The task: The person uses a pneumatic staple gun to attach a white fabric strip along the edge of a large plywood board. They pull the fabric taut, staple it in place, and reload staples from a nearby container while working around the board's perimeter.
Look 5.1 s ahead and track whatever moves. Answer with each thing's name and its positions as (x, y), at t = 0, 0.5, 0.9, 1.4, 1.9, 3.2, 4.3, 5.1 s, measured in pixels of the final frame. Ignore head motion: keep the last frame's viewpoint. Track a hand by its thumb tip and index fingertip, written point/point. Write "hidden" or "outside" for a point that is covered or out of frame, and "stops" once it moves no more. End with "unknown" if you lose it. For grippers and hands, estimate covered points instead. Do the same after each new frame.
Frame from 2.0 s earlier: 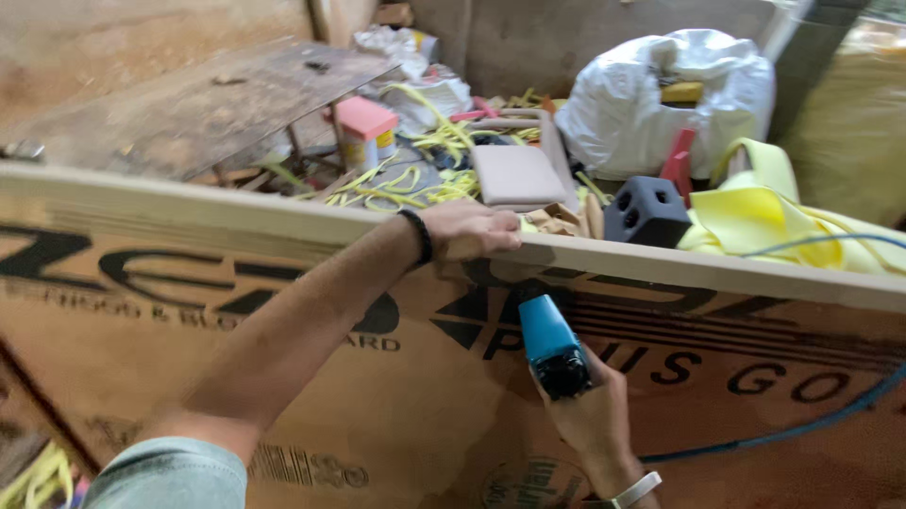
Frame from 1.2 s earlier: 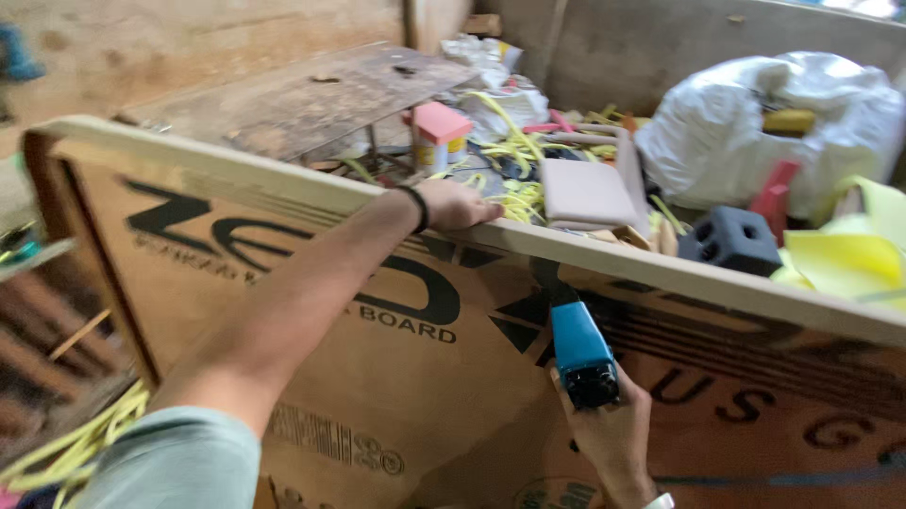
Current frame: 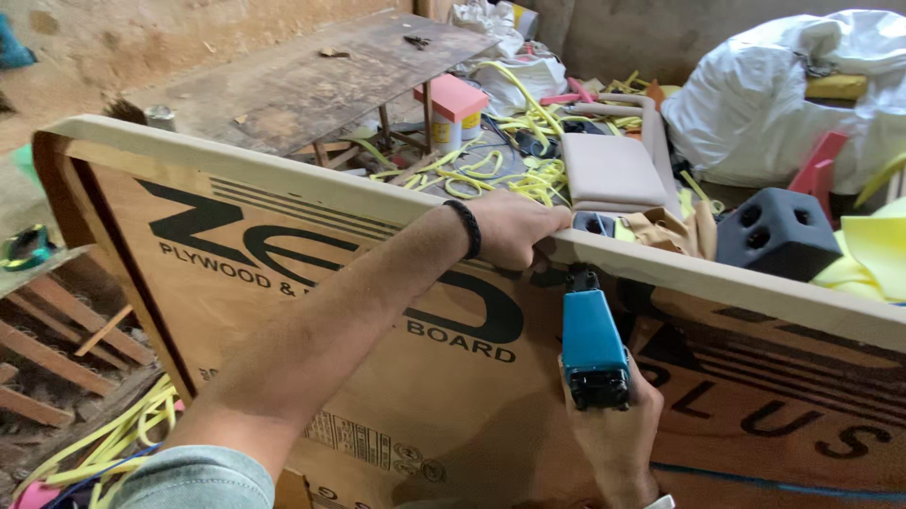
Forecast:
blue pneumatic staple gun: (592, 342) (574, 356) (574, 369) (537, 373) (546, 387) (416, 380) outside outside
off-white fabric edge strip: (545, 240) (482, 224) (467, 246) (504, 253) (496, 255) (380, 256) (169, 371) (70, 454)
left hand: (537, 267)/(556, 234) (463, 206)/(467, 206) (441, 249)/(452, 231) (460, 263)/(490, 242) (457, 266)/(485, 239) (332, 266)/(374, 240) (119, 359)/(194, 323) (37, 429)/(80, 414)
right hand: (566, 361)/(585, 360) (547, 374)/(566, 369) (521, 374)/(549, 368) (488, 376)/(509, 375) (495, 386)/(543, 388) (367, 385)/(400, 396) outside outside

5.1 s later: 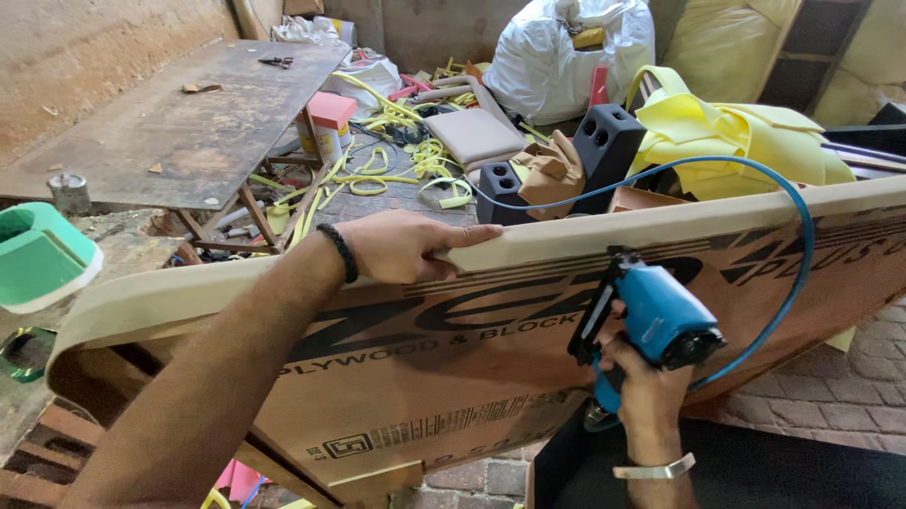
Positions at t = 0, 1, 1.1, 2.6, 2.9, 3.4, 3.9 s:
blue pneumatic staple gun: (651, 320) (498, 334) (498, 330) (489, 424) (485, 465) outside outside
off-white fabric edge strip: (517, 245) (500, 247) (481, 248) (466, 289) stops
left hand: (450, 278)/(504, 230) (428, 298)/(479, 216) (405, 260)/(432, 222) (356, 332)/(364, 279) (388, 495)/(406, 416) outside/(422, 468) outside
right hand: (602, 336)/(624, 306) (471, 359)/(489, 363) (468, 361)/(487, 370) (488, 446)/(471, 391) (471, 495)/(460, 431) outside/(488, 490) outside

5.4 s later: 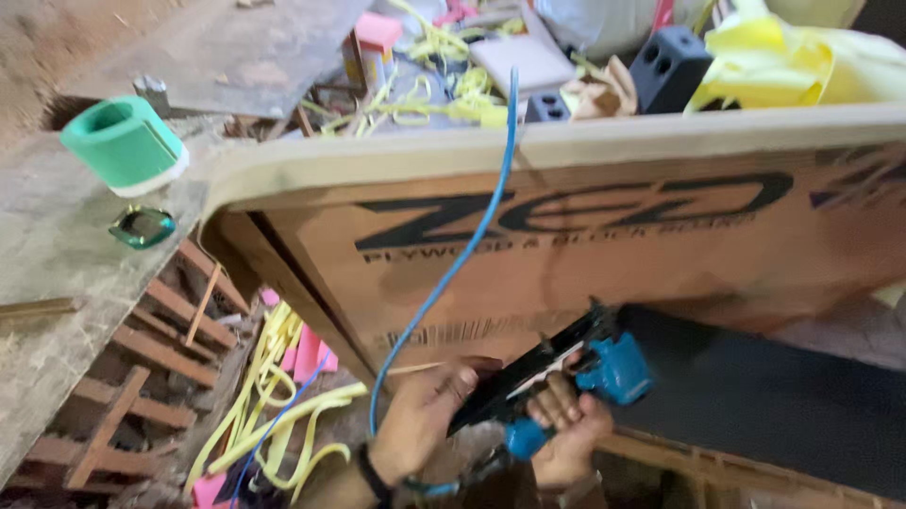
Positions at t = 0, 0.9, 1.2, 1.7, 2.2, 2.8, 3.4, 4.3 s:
blue pneumatic staple gun: (573, 375) (579, 277) (589, 244) (545, 236) (483, 240) (457, 262) (422, 255) (402, 276)
off-white fabric edge strip: (545, 144) (535, 147) (547, 152) (544, 146) (526, 149) (469, 159) (466, 159) (409, 167)
left hand: (472, 369)/(494, 367) (412, 123)/(414, 126) (413, 164)/(447, 133) (419, 174)/(462, 132) (390, 197)/(443, 124) (335, 176)/(363, 135) (334, 204)/(374, 133) (252, 200)/(276, 161)
right hand: (583, 400)/(571, 390) (554, 311)/(580, 299) (546, 264)/(559, 235) (505, 260)/(518, 238) (445, 265)/(471, 257) (422, 284)/(449, 278) (380, 279)/(410, 265) (368, 299)/(389, 304)

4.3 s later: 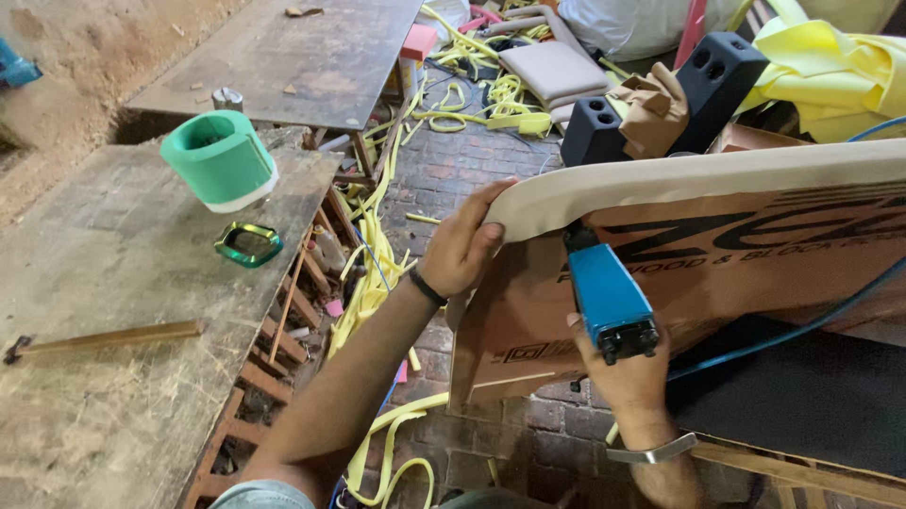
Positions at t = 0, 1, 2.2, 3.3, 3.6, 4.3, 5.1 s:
blue pneumatic staple gun: (609, 297) (595, 303) (283, 28) (337, 210) (343, 219) (324, 223) (367, 257)
off-white fabric edge strip: (623, 184) (631, 181) (492, 223) stops
strip of metal staples: hidden hidden hidden hidden hidden (270, 166) (319, 224)
left hand: (498, 224)/(505, 182) (529, 193)/(549, 170) (378, 96)/(357, 71) (236, 158)/(235, 159) (241, 157)/(240, 158) (245, 159)/(248, 157) (331, 199)/(337, 194)
right hand: (572, 321)/(590, 325) (566, 323)/(583, 323) (299, 60)/outside (348, 210)/(343, 200) (351, 216)/(348, 210) (338, 223)/(333, 214) (380, 264)/(374, 248)

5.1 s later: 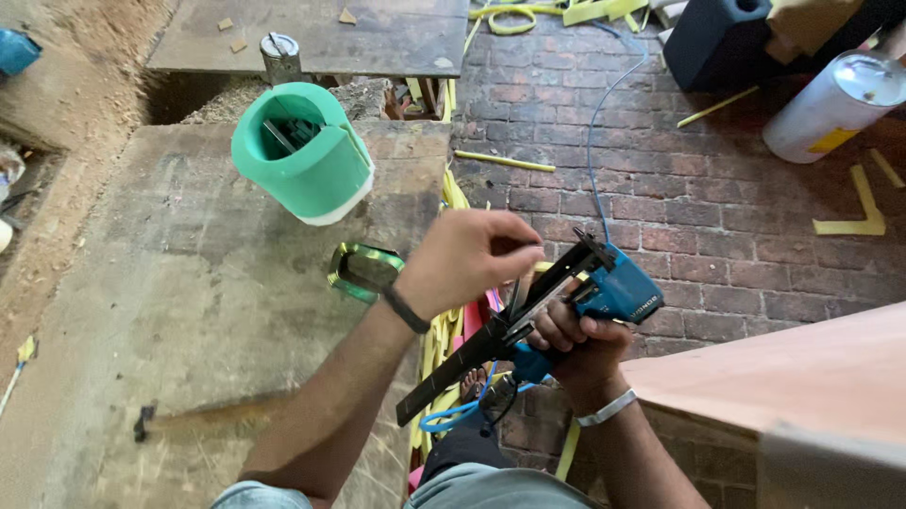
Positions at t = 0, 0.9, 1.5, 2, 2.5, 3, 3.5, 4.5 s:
blue pneumatic staple gun: (566, 308) outside outside outside outside outside outside outside
off-white fabric edge strip: (838, 297) (838, 297) (838, 297) outside outside outside outside outside
left hand: (539, 250)/(537, 233) outside (692, 367)/(714, 357) (760, 437)/(759, 364) (737, 396)/(728, 371) (770, 429)/(783, 371) outside outside
right hand: (594, 323)/(573, 292) outside outside outside outside outside/(733, 494) outside outside

